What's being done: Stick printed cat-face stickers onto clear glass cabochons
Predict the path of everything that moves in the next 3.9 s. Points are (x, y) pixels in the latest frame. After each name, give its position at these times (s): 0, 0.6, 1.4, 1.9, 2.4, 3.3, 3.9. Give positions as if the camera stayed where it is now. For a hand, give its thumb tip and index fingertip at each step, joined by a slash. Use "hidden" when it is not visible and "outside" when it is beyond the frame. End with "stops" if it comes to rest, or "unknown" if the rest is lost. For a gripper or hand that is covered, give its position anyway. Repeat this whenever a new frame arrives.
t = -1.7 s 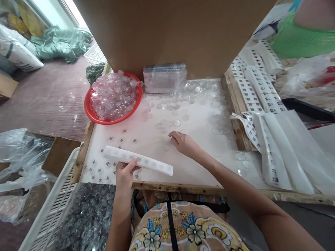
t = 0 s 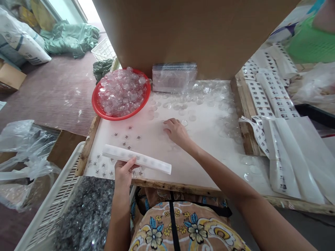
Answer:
white cat-face sticker strip: (137, 159) (136, 160) (133, 161) (134, 162) (134, 161) (133, 162) (129, 165)
translucent white cover strip: (137, 158) (136, 159) (133, 160) (134, 161) (134, 161) (133, 162) (129, 164)
left hand: (135, 159)/(132, 156) (134, 159)/(132, 156) (131, 161)/(129, 158) (132, 161)/(130, 158) (131, 161)/(129, 158) (131, 162)/(130, 159) (127, 164)/(125, 162)
right hand: (165, 129)/(163, 125) (156, 131)/(152, 126) (158, 130)/(153, 130) (158, 126)/(154, 126) (153, 137)/(149, 136) (164, 128)/(158, 128) (163, 133)/(161, 133)

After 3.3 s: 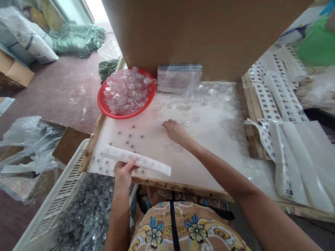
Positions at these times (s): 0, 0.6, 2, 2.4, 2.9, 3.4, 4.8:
white cat-face sticker strip: (137, 160) (133, 162) (142, 166) (162, 159) (155, 153) (157, 152) (122, 157)
translucent white cover strip: (137, 159) (132, 161) (142, 165) (162, 157) (265, 119) (312, 150) hidden
cat-face sticker: hidden hidden hidden hidden (193, 168) (194, 167) (151, 132)
cat-face sticker: hidden hidden hidden hidden (185, 165) (187, 163) (144, 154)
cat-face sticker: hidden hidden hidden hidden (176, 162) (177, 160) (141, 153)
cat-face sticker: hidden hidden hidden hidden (168, 158) (169, 156) (134, 155)
cat-face sticker: hidden hidden hidden hidden (161, 155) (162, 152) (127, 156)
cat-face sticker: hidden hidden hidden hidden (153, 152) (154, 150) (119, 158)
cat-face sticker: hidden hidden hidden hidden (145, 149) (146, 146) (112, 160)
left hand: (135, 159)/(133, 156) (131, 161)/(128, 159) (138, 161)/(136, 160) (165, 159)/(164, 160) (158, 155)/(155, 150) (160, 153)/(156, 149) (124, 158)/(123, 157)
right hand: (168, 128)/(162, 127) (167, 133)/(165, 132) (157, 151)/(154, 150) (167, 157)/(169, 159) (277, 131)/(276, 132) (301, 153)/(307, 151) (154, 129)/(157, 129)

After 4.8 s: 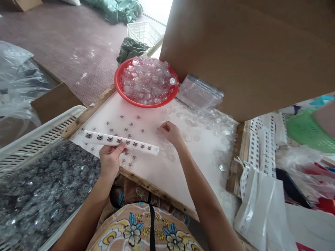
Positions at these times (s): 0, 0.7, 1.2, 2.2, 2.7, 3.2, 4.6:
white cat-face sticker strip: (122, 142) (122, 142) (123, 141) (113, 142) (116, 142) (122, 143) (127, 144)
cat-face sticker: (149, 148) (148, 148) (149, 147) (163, 136) (156, 135) stops
cat-face sticker: (142, 146) (141, 147) (142, 146) (135, 144) (137, 145) (141, 146) hidden
cat-face sticker: (135, 144) (134, 145) (135, 144) (128, 143) (129, 143) (134, 145) (138, 145)
cat-face sticker: (127, 142) (127, 142) (128, 142) (120, 142) (122, 142) (127, 143) (133, 145)
cat-face sticker: (119, 141) (119, 141) (120, 140) (111, 141) (113, 141) (119, 142) (125, 144)
cat-face sticker: (110, 139) (110, 139) (111, 138) (101, 140) (104, 140) (110, 141) (117, 142)
left hand: (125, 143)/(122, 141) (125, 143)/(122, 142) (127, 143)/(124, 140) (118, 141)/(115, 139) (120, 143)/(117, 141) (126, 144)/(122, 141) (132, 145)/(129, 143)
right hand: (160, 128)/(162, 130) (156, 129)/(155, 127) (150, 148)/(149, 148) (164, 136)/(166, 138) (158, 136)/(156, 135) (143, 146)/(141, 147) (140, 146)/(138, 147)

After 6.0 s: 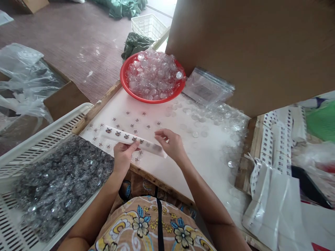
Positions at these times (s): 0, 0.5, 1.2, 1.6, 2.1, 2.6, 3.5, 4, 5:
white cat-face sticker strip: (136, 140) (140, 141) (141, 142) (145, 143) (147, 146) (146, 144) (138, 143) (144, 145) (150, 148)
cat-face sticker: (141, 142) (175, 132) (180, 134) hidden hidden hidden hidden hidden hidden
cat-face sticker: (134, 139) (137, 138) (139, 139) (144, 141) (146, 145) (146, 143) (178, 144) (175, 134) (174, 132)
cat-face sticker: (126, 137) (130, 134) (131, 135) (137, 138) (139, 142) (140, 141) (132, 138) (137, 140) (145, 145)
left hand: (139, 142)/(137, 137) (138, 140)/(139, 137) (139, 140)/(139, 137) (146, 144)/(145, 141) (151, 149)/(149, 145) (151, 148)/(149, 143) (144, 146)/(142, 142) (149, 148)/(147, 144) (156, 153)/(151, 155)
right hand: (157, 137)/(155, 135) (176, 133)/(177, 134) (182, 136)/(180, 134) (150, 140)/(147, 138) (148, 145)/(148, 145) (150, 144)/(147, 143) (180, 144)/(182, 146) (177, 138)/(173, 137) (149, 146)/(145, 148)

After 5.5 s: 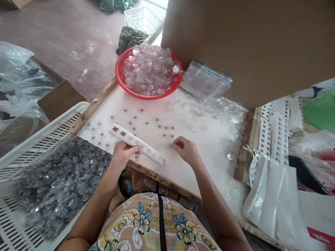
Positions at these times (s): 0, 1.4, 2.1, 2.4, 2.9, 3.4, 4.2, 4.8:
white cat-face sticker strip: (139, 144) (102, 136) (127, 141) (134, 140) (134, 141) stops
left hand: (143, 146)/(140, 142) (109, 138)/(104, 131) (132, 144)/(128, 137) (138, 141)/(134, 136) (138, 141)/(135, 137) (139, 144)/(135, 138) (139, 142)/(135, 137) (137, 144)/(134, 139)
right hand: (173, 145)/(174, 147) (164, 133)/(160, 126) (185, 129)/(188, 120) (187, 132)/(186, 127) (184, 132)/(183, 131) (194, 139)/(192, 137) (182, 134)/(176, 130) (175, 132)/(168, 128)

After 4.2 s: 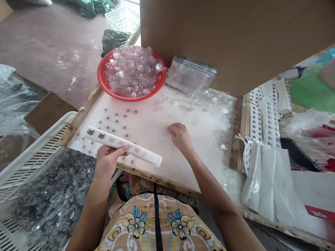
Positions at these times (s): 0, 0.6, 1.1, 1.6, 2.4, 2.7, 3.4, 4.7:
right hand: (173, 132)/(168, 129) (167, 131)/(159, 127) (175, 122)/(172, 119) (178, 123)/(178, 119) (156, 114)/(152, 107) (165, 121)/(164, 116) (167, 117)/(162, 114) (159, 111)/(158, 104)

